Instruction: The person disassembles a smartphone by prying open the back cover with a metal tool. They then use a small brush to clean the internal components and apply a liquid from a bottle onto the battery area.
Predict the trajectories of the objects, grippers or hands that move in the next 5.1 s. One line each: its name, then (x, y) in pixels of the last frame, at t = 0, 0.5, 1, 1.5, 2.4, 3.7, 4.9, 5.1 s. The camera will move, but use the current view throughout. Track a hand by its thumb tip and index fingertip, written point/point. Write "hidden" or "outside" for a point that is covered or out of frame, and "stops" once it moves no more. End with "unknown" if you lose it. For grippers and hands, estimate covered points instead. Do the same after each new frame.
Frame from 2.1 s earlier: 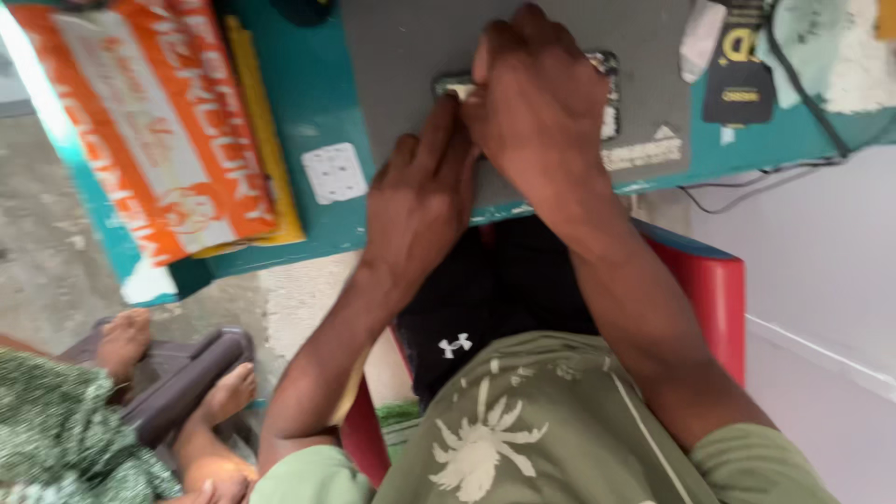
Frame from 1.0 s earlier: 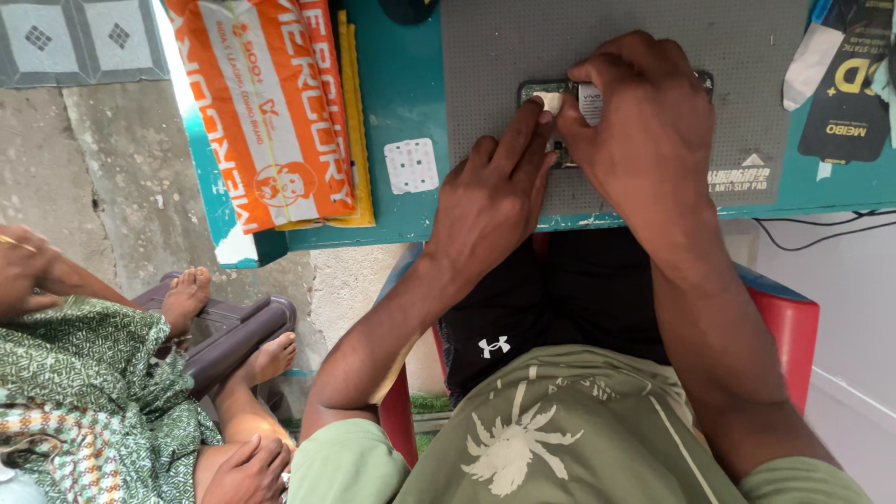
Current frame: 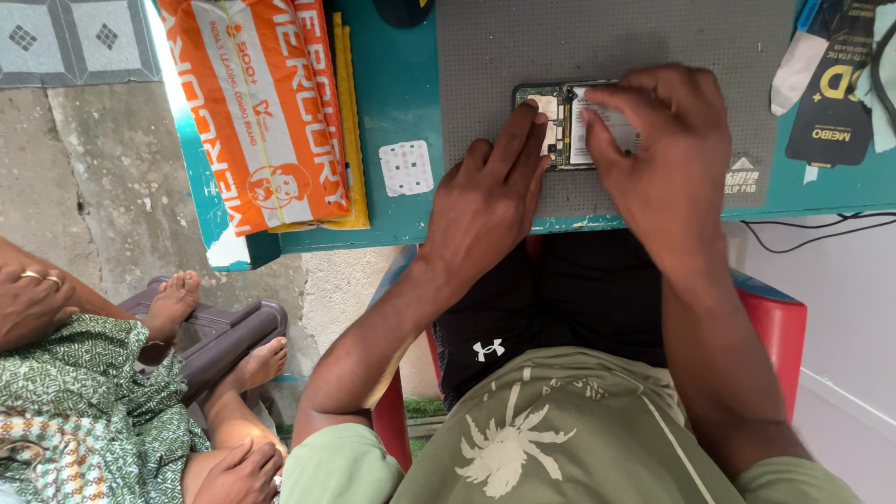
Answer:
right hand: (594, 119)/(593, 101) (567, 93)/(578, 88) (586, 92)/(584, 85) (588, 119)/(588, 111) (572, 118)/(577, 120) (567, 121)/(575, 111) (584, 125)/(582, 108) (587, 132)/(566, 106)

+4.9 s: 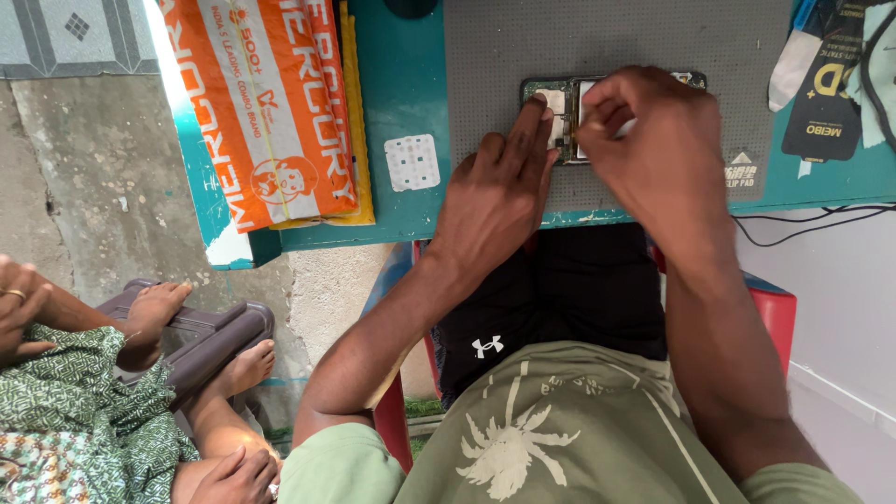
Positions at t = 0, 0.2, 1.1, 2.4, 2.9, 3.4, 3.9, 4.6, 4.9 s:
right hand: (592, 117)/(592, 100) (596, 124)/(577, 97) (589, 136)/(588, 113) (584, 131)/(593, 129) (600, 127)/(596, 122) (576, 143)/(592, 134) (584, 133)/(591, 132) (589, 139)/(562, 113) (588, 133)/(555, 114)

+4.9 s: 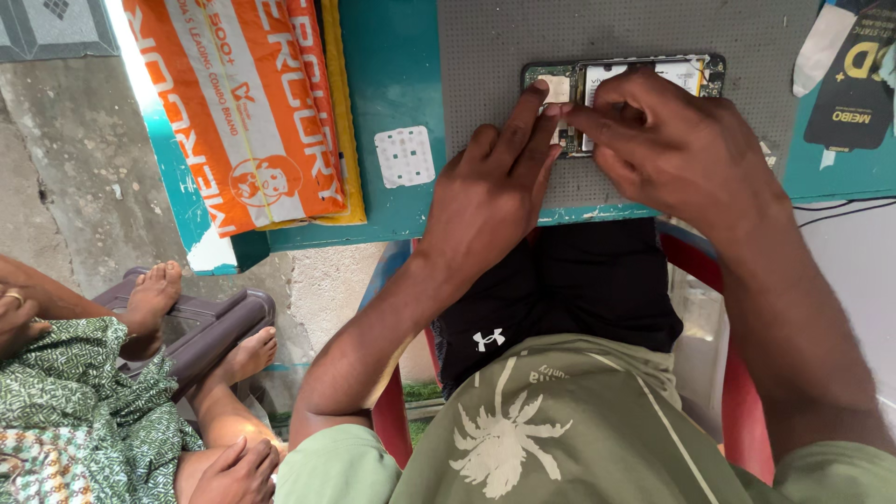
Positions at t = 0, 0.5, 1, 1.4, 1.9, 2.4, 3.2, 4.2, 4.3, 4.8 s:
opened smartphone with white battery: (622, 104) (622, 104) (622, 104) (622, 104) (622, 104) (622, 104) (631, 142) (604, 133) (600, 130) (603, 90)
left hand: (554, 153)/(553, 108) (550, 151)/(546, 107) (548, 152)/(543, 106) (547, 155)/(542, 109) (542, 168)/(532, 120) (530, 160)/(515, 110) (540, 159)/(516, 117) (539, 158)/(515, 105) (540, 156)/(518, 100) (543, 139)/(516, 67)
right hand: (600, 128)/(564, 110) (608, 118)/(587, 110) (614, 114)/(588, 111) (598, 115)/(583, 120) (586, 165)/(571, 129) (581, 164)/(607, 53) outside outside outside outside

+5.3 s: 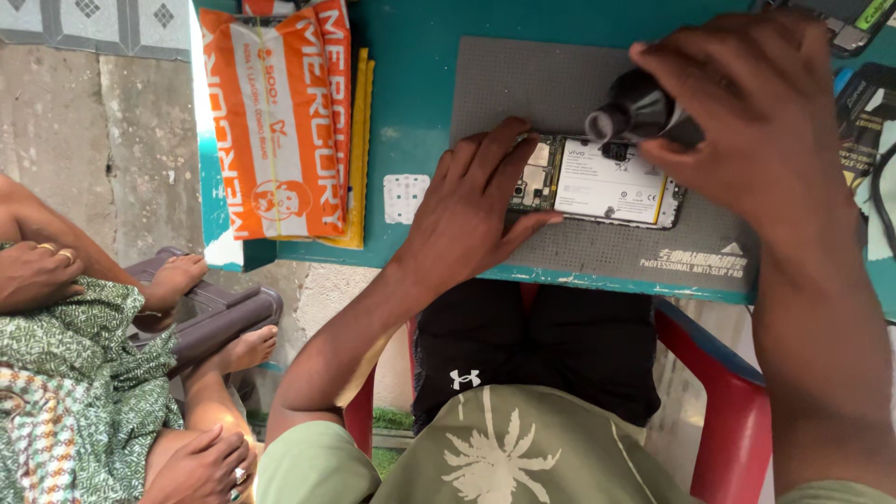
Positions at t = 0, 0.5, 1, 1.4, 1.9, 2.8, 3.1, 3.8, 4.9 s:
opened smartphone with white battery: (595, 179) (592, 177) (584, 172) (579, 172) (575, 172) (578, 175) (581, 175) (588, 175) (593, 194)
dark bottle of glue cleaner: (650, 108) (645, 121) (636, 111) (623, 109) (613, 110) (616, 111) (616, 112) (640, 95) outside
right hand: (660, 143)/(648, 69) (664, 153)/(630, 92) (695, 138)/(632, 95) (683, 138)/(625, 103) (666, 127)/(620, 103) (651, 131)/(625, 107) (656, 132)/(632, 103) (651, 132)/(669, 73) (405, 27)/outside

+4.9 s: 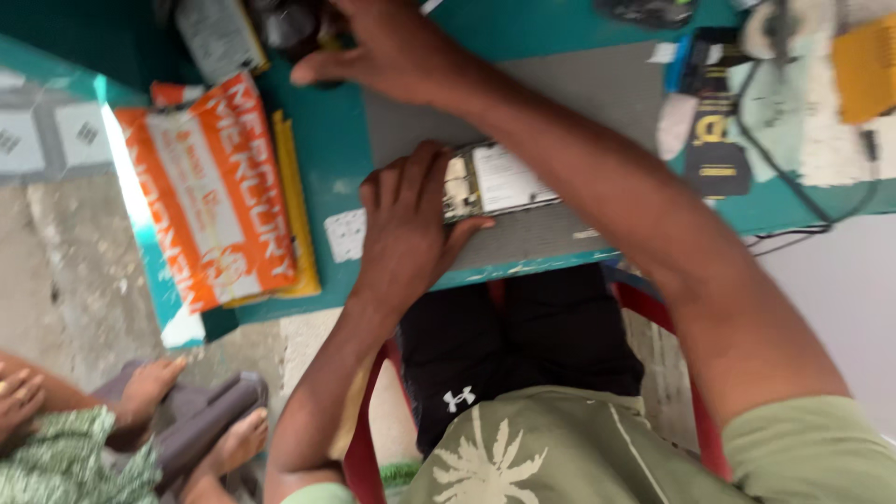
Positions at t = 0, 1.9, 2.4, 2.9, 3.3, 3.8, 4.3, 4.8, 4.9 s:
dark bottle of glue cleaner: (300, 28) (287, 52) stops
small brush with green and black handle: hidden (677, 3) (677, 3) (590, 60) (520, 105) (518, 108) (529, 99) (509, 102) (494, 101)
left hand: (494, 226)/(445, 154) (493, 228)/(441, 155) (493, 225)/(440, 154) (486, 226)/(435, 157) (488, 228)/(434, 154) (489, 228)/(432, 157) (488, 229)/(433, 158) (485, 236)/(424, 142) (484, 235)/(418, 138)

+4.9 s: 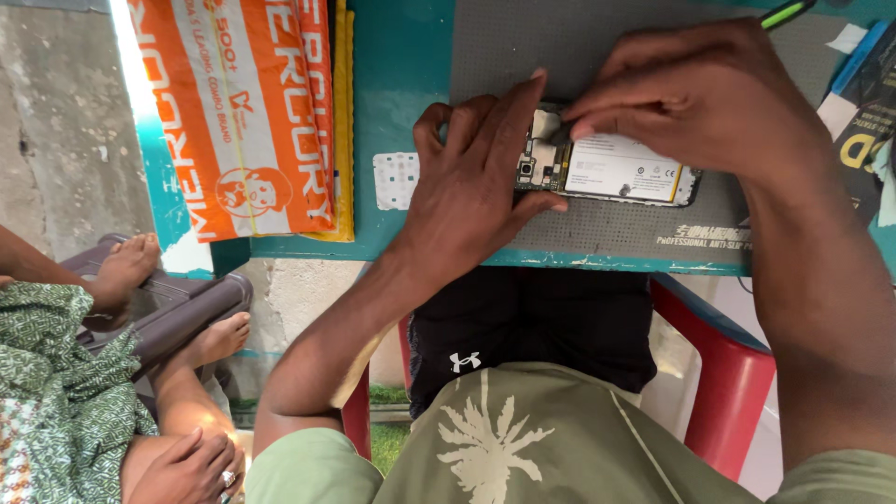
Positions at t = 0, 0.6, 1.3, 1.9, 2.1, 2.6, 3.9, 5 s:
small brush with green and black handle: (682, 67) (655, 54) (653, 54) (683, 54) (703, 57) (719, 75) (747, 71) (751, 66)
right hand: (586, 132)/(583, 108) (577, 120)/(581, 77) (569, 116)/(595, 79) (569, 119)/(594, 80) (577, 113)/(603, 72) (574, 119)/(593, 91) (585, 104)/(610, 80) (588, 93)/(611, 69)

